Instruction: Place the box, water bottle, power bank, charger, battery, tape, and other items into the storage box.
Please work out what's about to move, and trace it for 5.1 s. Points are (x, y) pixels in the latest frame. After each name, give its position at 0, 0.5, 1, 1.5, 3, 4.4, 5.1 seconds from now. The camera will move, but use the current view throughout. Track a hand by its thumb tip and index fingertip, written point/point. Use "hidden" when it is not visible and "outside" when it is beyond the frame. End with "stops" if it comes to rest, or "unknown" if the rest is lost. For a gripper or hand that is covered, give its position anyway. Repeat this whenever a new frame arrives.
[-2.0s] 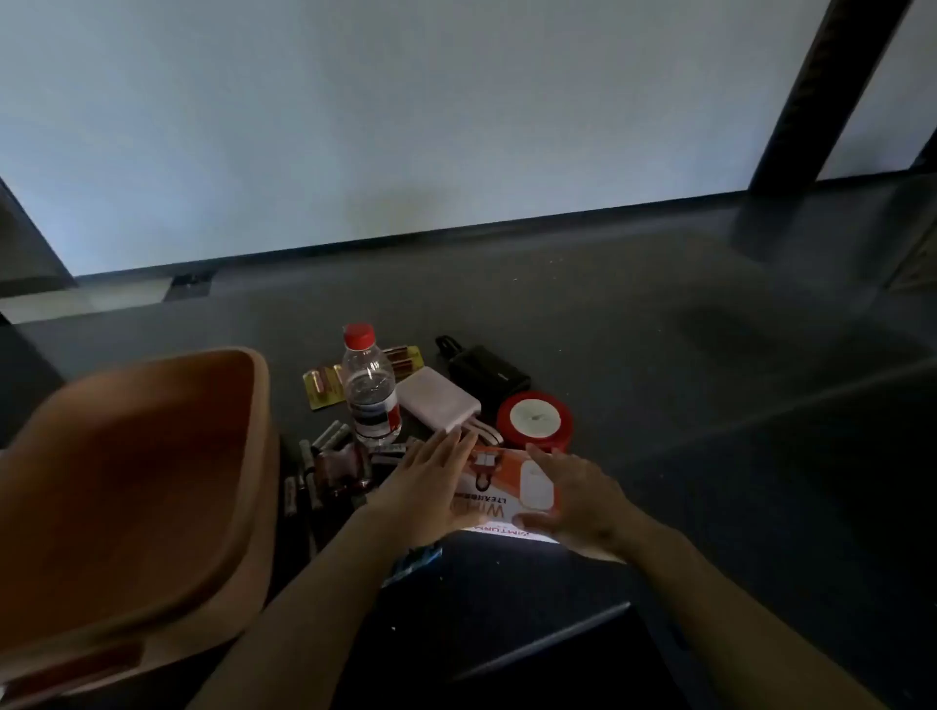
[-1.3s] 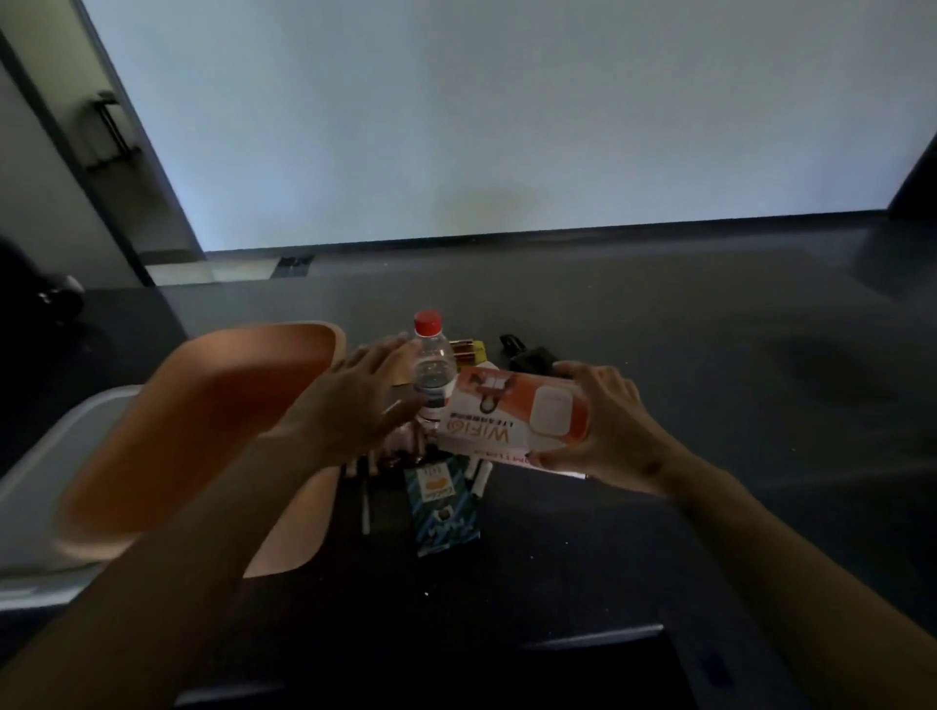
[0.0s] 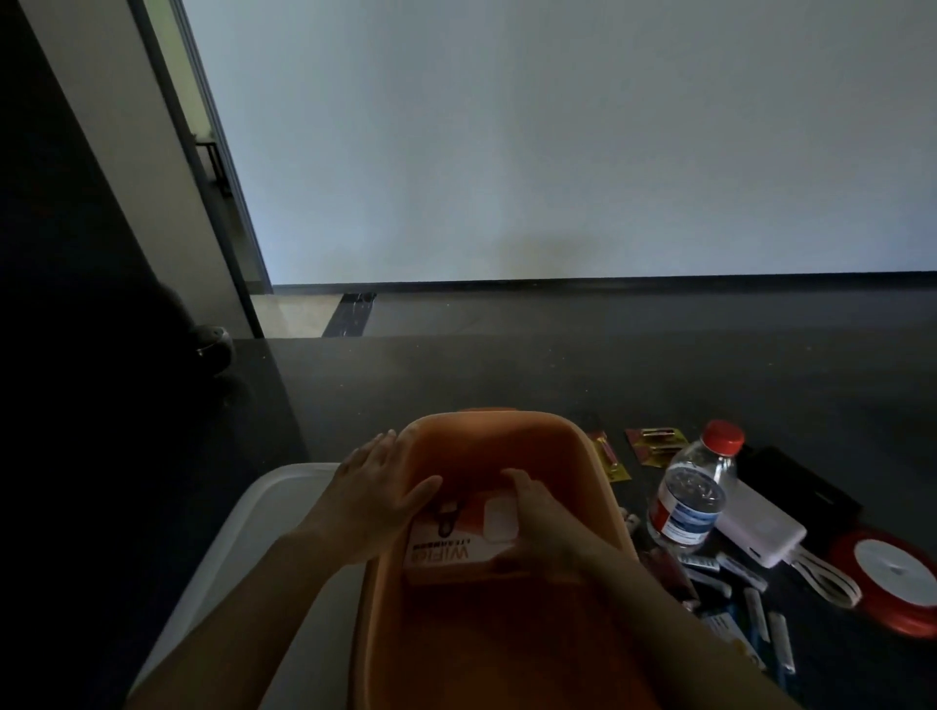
water bottle with red cap: (694, 490) (694, 490) (694, 490) (694, 490) (501, 547) (488, 617) (488, 617)
left hand: (437, 478)/(416, 423) (437, 478)/(414, 426) (476, 470)/(447, 412) (739, 479)/(696, 399) (416, 424)/(424, 430) (796, 517)/(754, 429) (797, 572)/(754, 455)
right hand: (482, 564)/(500, 459) (497, 564)/(492, 535) (537, 507)/(533, 465) (854, 530)/(847, 503) (487, 552)/(477, 483) (829, 504)/(827, 477) (808, 482)/(798, 452)

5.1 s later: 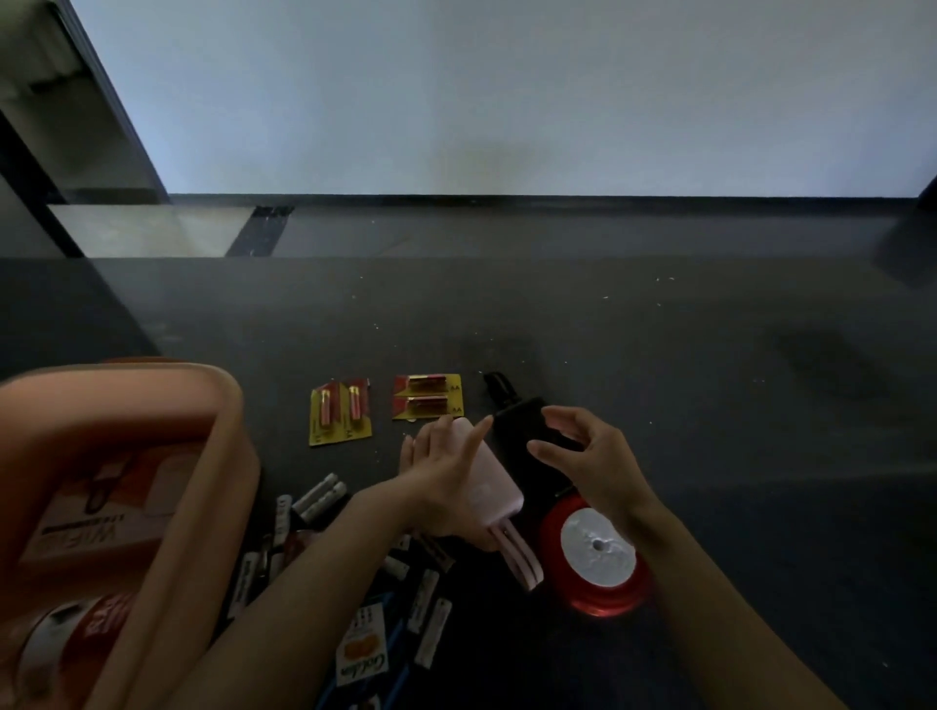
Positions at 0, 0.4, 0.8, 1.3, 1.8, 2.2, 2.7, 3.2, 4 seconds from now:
pale pink power bank: (483, 476) (443, 428) (96, 427) outside outside outside outside stops
left hand: (499, 543)/(493, 410) (460, 490)/(445, 355) (122, 489)/(86, 311) outside outside/(15, 381) outside/(17, 379) outside/(12, 380) (101, 446)/(120, 372) (437, 557)/(453, 506)
right hand: (529, 444)/(541, 406) (509, 422)/(520, 386) (103, 412)/(137, 392) (21, 558)/(39, 511) (6, 671)/outside outside (48, 631)/(54, 592) (211, 484)/(241, 436) (515, 470)/(554, 411)

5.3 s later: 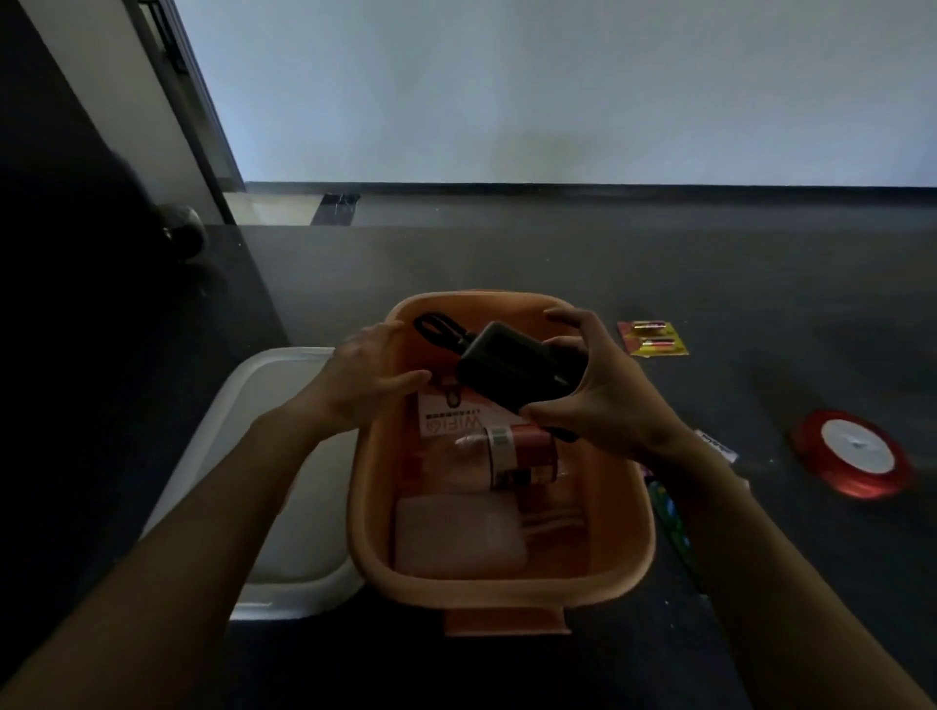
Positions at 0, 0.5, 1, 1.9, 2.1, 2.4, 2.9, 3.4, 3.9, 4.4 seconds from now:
black power bank: (520, 375) (519, 416) (503, 510) (522, 536) stops
white AA battery: (713, 447) (713, 447) (713, 447) (713, 447) (713, 447) (713, 447) (713, 447) (749, 452) (749, 468) (764, 439)
white AA battery: (721, 480) (721, 480) (721, 480) (721, 480) (721, 480) (721, 480) (721, 480) (720, 474) (731, 470) (733, 442)
left hand: (426, 371)/(408, 314) (413, 351)/(398, 289) (443, 370)/(411, 303) (482, 365)/(455, 293) (592, 369)/(567, 298) (813, 428)/(784, 338) (733, 487)/(720, 450) (753, 489)/(722, 447) (757, 489)/(733, 432) (767, 463)/(738, 412)
right hand: (520, 410)/(541, 311) (538, 460)/(532, 356) (536, 541)/(491, 435) (570, 400)/(569, 353) (705, 367)/(701, 332) (801, 401)/(799, 370) (741, 458)/(705, 419) (752, 472)/(714, 429) (757, 486)/(725, 443) (768, 463)/(740, 418)

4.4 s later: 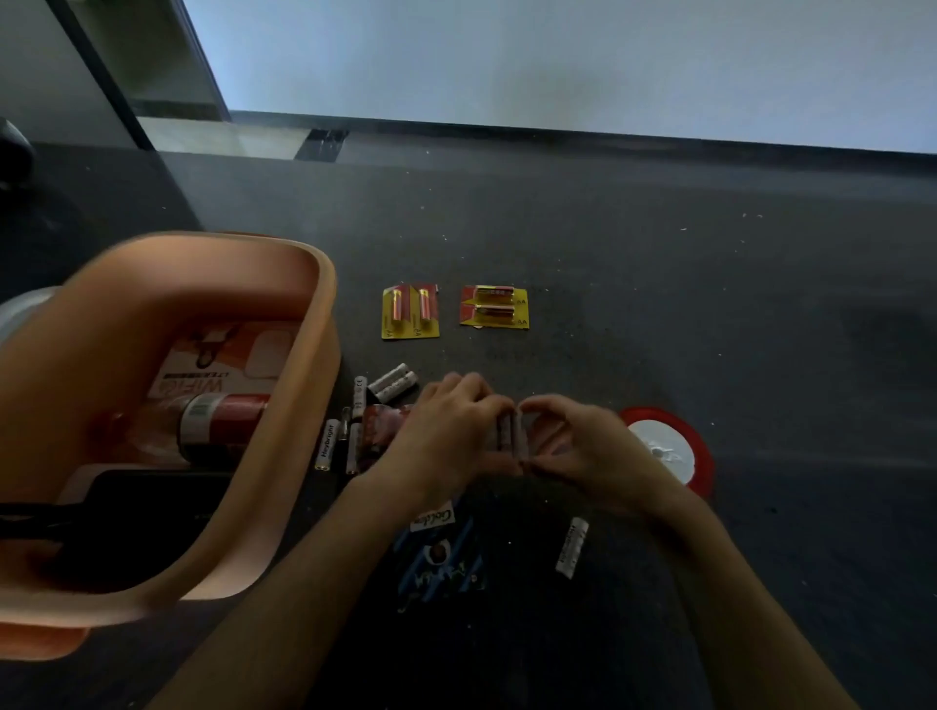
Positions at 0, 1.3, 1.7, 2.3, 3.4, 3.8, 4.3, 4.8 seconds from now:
white AA battery: (571, 546) (571, 546) (571, 546) (571, 546) (546, 442) (536, 441) (355, 322) (264, 362)
white AA battery: (448, 421) (448, 421) (448, 421) (448, 421) (520, 439) (525, 439) (340, 326) (251, 364)
left hand: (523, 463)/(520, 399) (276, 361)/(293, 322) (290, 352)/(314, 294) (522, 499)/(521, 436) (506, 453)/(535, 401) (528, 458)/(533, 405) (365, 359)/(379, 298) (263, 374)/(289, 316)
right hand: (518, 464)/(509, 407) (258, 371)/(283, 315) (292, 343)/(316, 277) (545, 561)/(542, 465) (543, 458)/(531, 405) (530, 457)/(524, 407) (344, 365)/(347, 290) (239, 367)/(270, 291)

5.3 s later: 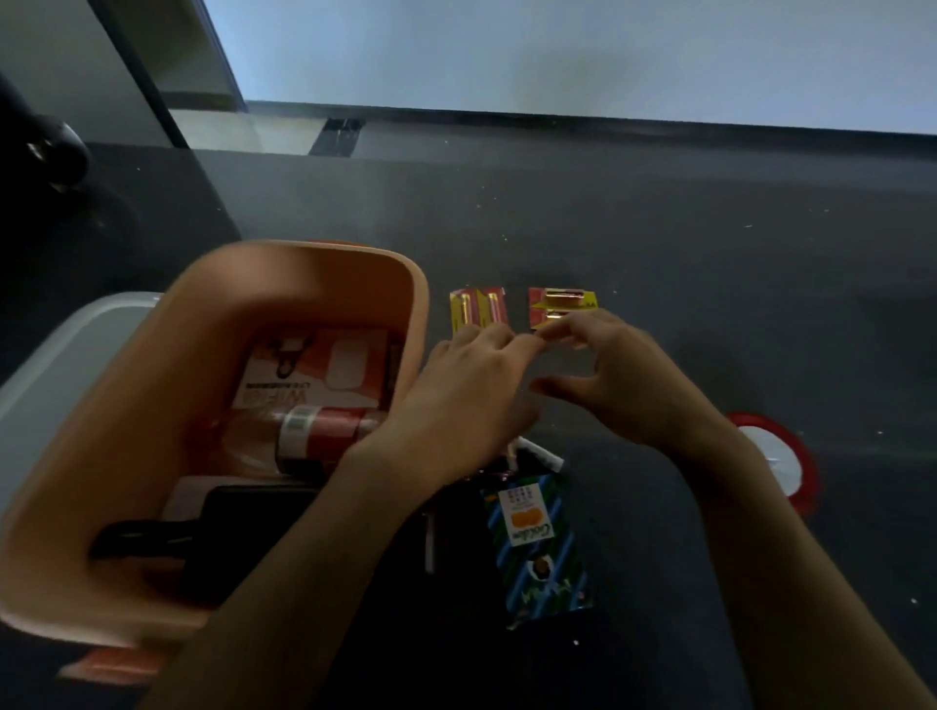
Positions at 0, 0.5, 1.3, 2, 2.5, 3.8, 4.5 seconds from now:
white AA battery: (540, 452) (540, 452) (540, 452) (540, 429) (492, 346) hidden hidden
white AA battery: (482, 395) (482, 395) (509, 395) (557, 430) (510, 334) hidden hidden
red shrink-wrapped battery pack: (479, 444) (479, 444) (479, 444) (479, 444) (479, 444) (499, 425) (554, 422)
left hand: (550, 400)/(557, 319) (580, 459)/(532, 425) (536, 471)/(510, 433) (557, 446)/(517, 398) (515, 384)/(484, 313) (539, 430)/(505, 353) (548, 414)/(510, 356)
right hand: (528, 384)/(529, 332) (543, 407)/(521, 380) (510, 400)/(508, 386) (567, 460)/(530, 408) (512, 381)/(481, 308) (534, 393)/(521, 354) (535, 367)/(521, 336)

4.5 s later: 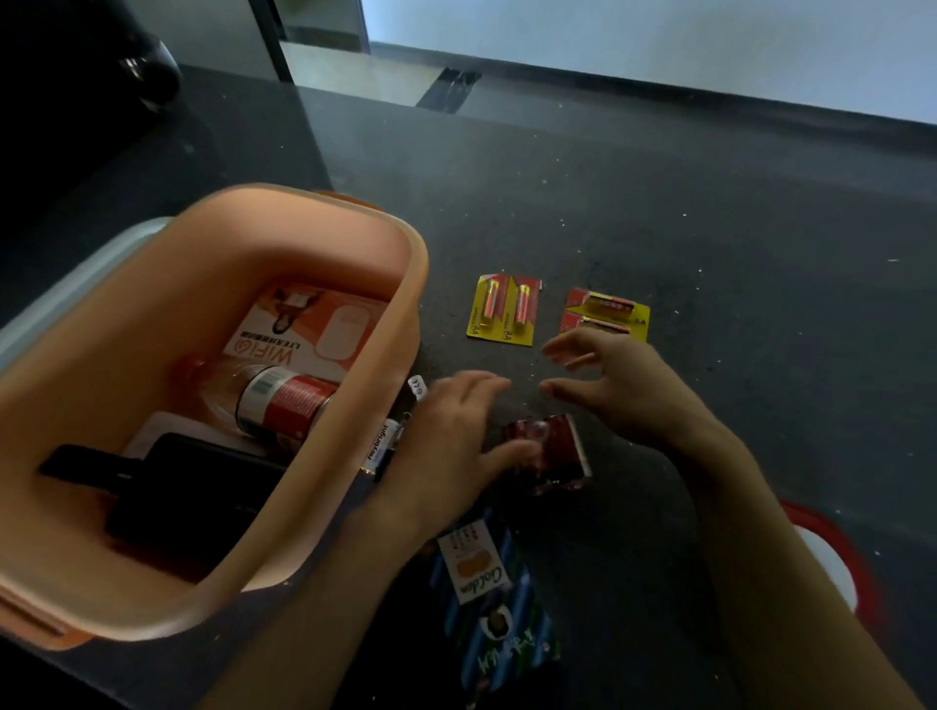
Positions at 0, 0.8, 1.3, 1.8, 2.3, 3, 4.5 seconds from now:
white AA battery: hidden (463, 407) (469, 410) (483, 383) (316, 298) hidden hidden
white AA battery: (419, 388) (434, 403) (443, 412) (467, 385) (265, 293) hidden hidden
white AA battery: (411, 474) (411, 474) (411, 474) (411, 474) (411, 474) (411, 474) (462, 443)
white AA battery: (381, 447) hidden hidden hidden hidden hidden (423, 460)
left hand: (536, 444)/(514, 365) (444, 422)/(431, 344) (435, 440)/(448, 370) (479, 406)/(479, 339) (306, 316)/(321, 252) (432, 421)/(461, 326) (441, 483)/(425, 402)
right hand: (538, 385)/(534, 344) (469, 435)/(447, 363) (468, 431)/(457, 374) (474, 408)/(465, 347) (295, 341)/(334, 259) (445, 391)/(467, 325) (462, 466)/(450, 408)

